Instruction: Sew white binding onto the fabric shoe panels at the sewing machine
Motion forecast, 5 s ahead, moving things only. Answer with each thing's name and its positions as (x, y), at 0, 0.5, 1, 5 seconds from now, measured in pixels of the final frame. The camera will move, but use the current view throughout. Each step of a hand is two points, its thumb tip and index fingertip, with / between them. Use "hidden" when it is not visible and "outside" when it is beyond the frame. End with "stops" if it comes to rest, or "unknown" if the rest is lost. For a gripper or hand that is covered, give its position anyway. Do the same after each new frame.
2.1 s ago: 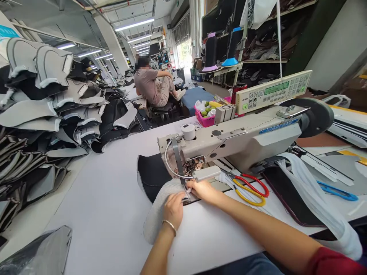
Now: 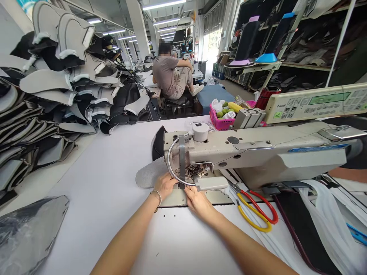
small black and grey fabric panel: (154, 167) (157, 163) (128, 161) hidden
left hand: (175, 180)/(180, 182) (174, 180)/(178, 170) (126, 179)/(129, 175) unknown
right hand: (190, 197)/(182, 188) (190, 195)/(182, 191) (188, 200)/(181, 193) (166, 201)/(156, 198)

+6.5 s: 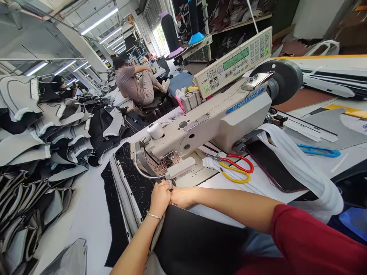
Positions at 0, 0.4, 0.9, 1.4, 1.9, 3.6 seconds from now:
large black stitched panel with grey strips: (140, 208) (142, 202) (145, 198) (145, 196) (146, 197) hidden
left hand: (165, 190)/(173, 188) (166, 192)/(172, 184) (169, 190)/(174, 182) (169, 187)/(174, 180) (171, 186)/(175, 183) unknown
right hand: (175, 207)/(178, 207) (182, 208)/(170, 213) (182, 208)/(174, 212) unknown

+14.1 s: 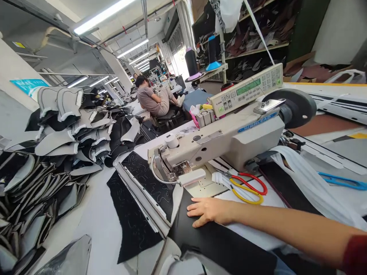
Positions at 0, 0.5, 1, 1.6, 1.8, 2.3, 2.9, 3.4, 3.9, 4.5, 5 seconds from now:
large black stitched panel with grey strips: (158, 205) (160, 207) (161, 202) (151, 199) (148, 194) (148, 201) (150, 201) (148, 196) (150, 199) (145, 201) (151, 214)
right hand: (204, 216)/(198, 213) (190, 233)/(184, 228) (191, 231)/(186, 228) (191, 231)/(188, 227) (190, 232)/(187, 227) (190, 231)/(186, 228) (191, 231)/(187, 227) (187, 226)/(181, 222) (187, 233)/(174, 224) (187, 236)/(172, 228) (188, 233)/(183, 231)

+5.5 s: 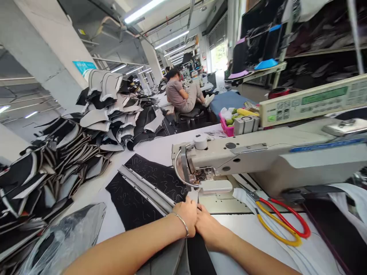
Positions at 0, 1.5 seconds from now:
left hand: (190, 229)/(195, 210) (185, 215)/(195, 207)
right hand: (197, 235)/(188, 228) (190, 238)/(192, 240)

